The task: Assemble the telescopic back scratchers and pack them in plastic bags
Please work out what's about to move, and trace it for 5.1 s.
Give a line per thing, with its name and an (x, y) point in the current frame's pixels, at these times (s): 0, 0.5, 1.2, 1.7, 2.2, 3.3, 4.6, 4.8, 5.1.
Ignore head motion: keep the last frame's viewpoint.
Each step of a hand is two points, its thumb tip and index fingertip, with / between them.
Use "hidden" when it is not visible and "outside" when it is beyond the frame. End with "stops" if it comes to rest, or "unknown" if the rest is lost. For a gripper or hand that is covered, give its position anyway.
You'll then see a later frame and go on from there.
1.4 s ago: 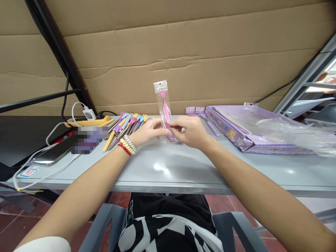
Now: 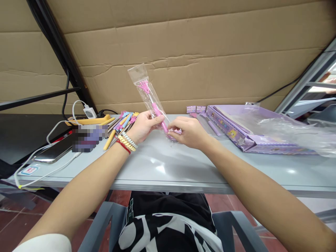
pink back scratcher with pink handle: (155, 107) (152, 104) (145, 105) (147, 102) (147, 105) (158, 102) (157, 96) (146, 90) (149, 96)
clear plastic bag: (151, 100) (146, 96) (141, 100) (144, 96) (143, 100) (157, 92) (156, 83) (144, 77) (149, 88)
left hand: (168, 118)/(163, 118) (167, 115)/(160, 115) (160, 112)/(154, 112) (160, 110)/(156, 110) (160, 108)/(155, 110) (169, 119)/(167, 113) (166, 122)/(164, 111) (158, 114)/(154, 108) (153, 119)/(153, 113)
right hand: (169, 131)/(169, 132) (171, 129)/(167, 118) (165, 145)/(163, 136) (166, 142)/(162, 133) (165, 132)/(164, 136) (163, 142)/(161, 144) (169, 124)/(175, 127) (169, 126)/(174, 129) (173, 125)/(176, 130)

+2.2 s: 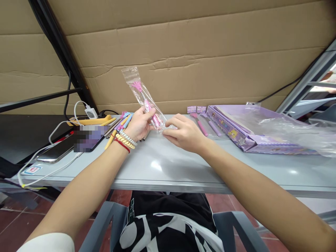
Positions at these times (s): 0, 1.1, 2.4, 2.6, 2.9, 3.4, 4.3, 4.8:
pink back scratcher with pink handle: (148, 105) (159, 102) (157, 96) (147, 91) (150, 97) (156, 109) (153, 112) (152, 96)
clear plastic bag: (144, 100) (158, 92) (156, 83) (145, 78) (150, 88) (157, 105) (154, 107) (157, 91)
left hand: (161, 108)/(155, 110) (169, 119)/(167, 113) (166, 122)/(164, 112) (159, 114)/(155, 108) (154, 120)/(154, 113) (157, 129)/(159, 124) (153, 127)/(153, 121) (141, 115)/(144, 107)
right hand: (165, 132)/(165, 136) (164, 142)/(161, 144) (169, 124)/(176, 127) (170, 126)/(175, 129) (174, 125)/(177, 130) (178, 126)/(177, 128) (181, 119)/(185, 129) (180, 120)/(189, 127)

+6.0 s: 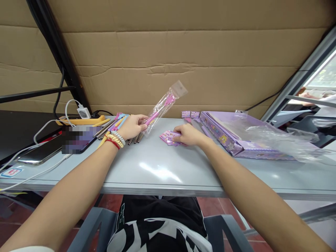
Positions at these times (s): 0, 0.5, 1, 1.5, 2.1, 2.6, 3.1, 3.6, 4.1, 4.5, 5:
pink back scratcher with pink handle: (159, 111) (161, 120) (165, 125) (167, 125) (164, 126) stops
clear plastic bag: (164, 107) (165, 119) (170, 124) (171, 124) (170, 123) (170, 123) (171, 123) (170, 122) (169, 124) stops
purple label card: (175, 136) (180, 122) (193, 115) (197, 114) (198, 113) (200, 112) (199, 111) (199, 112) (191, 116) (188, 115) (188, 117)
left hand: (148, 126)/(151, 120) (150, 133)/(153, 128) (152, 136)/(155, 131) (152, 136)/(156, 130) (150, 134)/(153, 129) stops
right hand: (173, 139)/(176, 138) (182, 125)/(182, 125) (190, 117)/(192, 119) (196, 116)/(198, 117) (197, 114)/(203, 115) (199, 113)/(203, 113) (196, 111)/(202, 111) (195, 113)/(202, 111) (190, 114)/(196, 113) (192, 117)/(189, 114) (192, 118)/(195, 114)

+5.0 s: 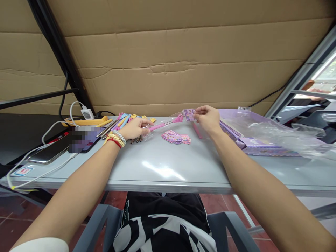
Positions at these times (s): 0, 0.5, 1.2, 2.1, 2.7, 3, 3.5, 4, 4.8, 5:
pink back scratcher with pink handle: (165, 124) (166, 124) (165, 131) (162, 104) (162, 109) (162, 112) (201, 123) (202, 125) hidden hidden
clear plastic bag: (170, 122) (171, 123) (169, 128) (164, 95) (161, 103) (160, 106) (200, 121) (202, 124) hidden hidden
purple label card: (190, 115) (191, 115) (192, 112) (167, 64) (158, 80) (154, 84) (192, 110) (196, 111) stops
left hand: (152, 133)/(154, 127) (153, 132)/(154, 126) (151, 142)/(154, 138) (164, 127)/(158, 119) (170, 131)/(162, 134) (172, 132)/(168, 136) (166, 132)/(164, 133) (168, 140)/(166, 140) (148, 124)/(148, 124) (127, 118)/(127, 117)
right hand: (193, 116)/(196, 112) (196, 108)/(193, 113) (188, 112)/(192, 113) (161, 141)/(162, 138) (157, 139)/(174, 141) (166, 137)/(177, 140) (200, 127)/(206, 131) (200, 132)/(205, 132) (184, 123)/(185, 124) (178, 130)/(180, 133)

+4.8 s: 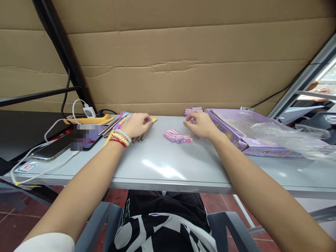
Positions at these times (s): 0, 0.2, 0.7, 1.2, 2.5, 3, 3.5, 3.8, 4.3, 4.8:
pink-claw telescopic metal rod: (128, 127) (128, 127) (128, 127) (128, 127) (128, 127) (128, 127) (136, 122) (150, 117) (171, 116) (174, 113)
left hand: (149, 123)/(149, 123) (129, 116)/(129, 116) (127, 122)/(123, 122) (126, 125)/(124, 123) unknown
right hand: (186, 123)/(187, 124) (180, 129)/(181, 132) (181, 133)/(182, 135) (180, 134)/(181, 136) (179, 136)/(180, 137) (178, 136)/(180, 137) (178, 135)/(179, 137) (178, 135)/(179, 136) (186, 109)/(187, 116) (187, 111)/(190, 115)

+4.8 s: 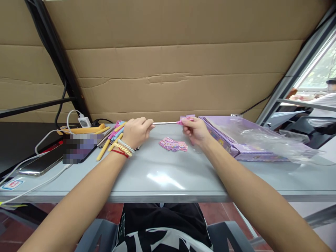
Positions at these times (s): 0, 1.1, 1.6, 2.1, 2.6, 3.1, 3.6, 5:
pink-claw telescopic metal rod: (168, 122) (171, 114) (173, 116) (171, 119) (161, 129) (173, 127) (190, 130) (184, 142)
left hand: (152, 124)/(150, 125) (107, 111)/(108, 112) (111, 118)/(108, 117) (133, 125)/(129, 125) (143, 129)/(143, 127) (161, 134)/(157, 135) (164, 137)/(163, 137) (113, 136)/(112, 136)
right hand: (180, 120)/(184, 124) (253, 109)/(252, 110) (253, 109)/(248, 108) (214, 106)/(209, 114) (169, 127)/(171, 129) (182, 117)/(184, 119) (170, 125)/(161, 134) (170, 138)/(170, 141)

